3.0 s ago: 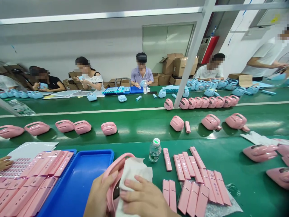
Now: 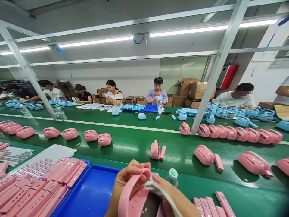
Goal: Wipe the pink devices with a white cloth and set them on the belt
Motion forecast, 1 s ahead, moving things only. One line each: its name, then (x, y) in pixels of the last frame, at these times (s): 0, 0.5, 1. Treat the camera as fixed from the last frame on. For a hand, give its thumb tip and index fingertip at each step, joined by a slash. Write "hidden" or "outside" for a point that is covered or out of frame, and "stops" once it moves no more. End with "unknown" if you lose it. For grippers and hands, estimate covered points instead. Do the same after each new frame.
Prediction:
white cloth: (159, 190) (178, 193) (175, 196)
pink device with handle: (139, 198) outside outside
left hand: (147, 178)/(140, 174) (147, 197)/(141, 183) outside/(166, 194)
right hand: (161, 199)/(152, 185) (184, 186)/(176, 177) (177, 180)/(168, 174)

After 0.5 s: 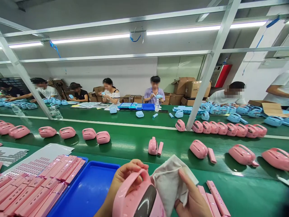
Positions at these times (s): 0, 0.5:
pink device with handle: (139, 198) (151, 204)
left hand: (143, 182)/(138, 171) (162, 207)/(161, 180)
right hand: (177, 173)/(170, 166) (171, 168)/(163, 165)

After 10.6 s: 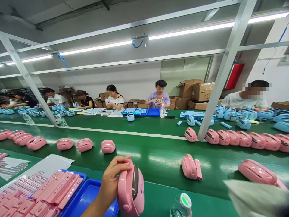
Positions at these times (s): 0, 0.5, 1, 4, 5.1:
pink device with handle: (131, 190) outside outside hidden hidden
left hand: (128, 171)/(132, 170) outside unknown

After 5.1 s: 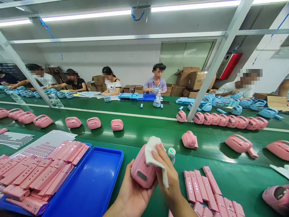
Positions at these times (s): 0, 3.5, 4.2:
white cloth: (155, 156) (167, 144) (164, 168)
pink device with handle: hidden (140, 149) (147, 182)
right hand: (155, 173)/(151, 156) (170, 148)/(168, 147) (158, 174)/(150, 161)

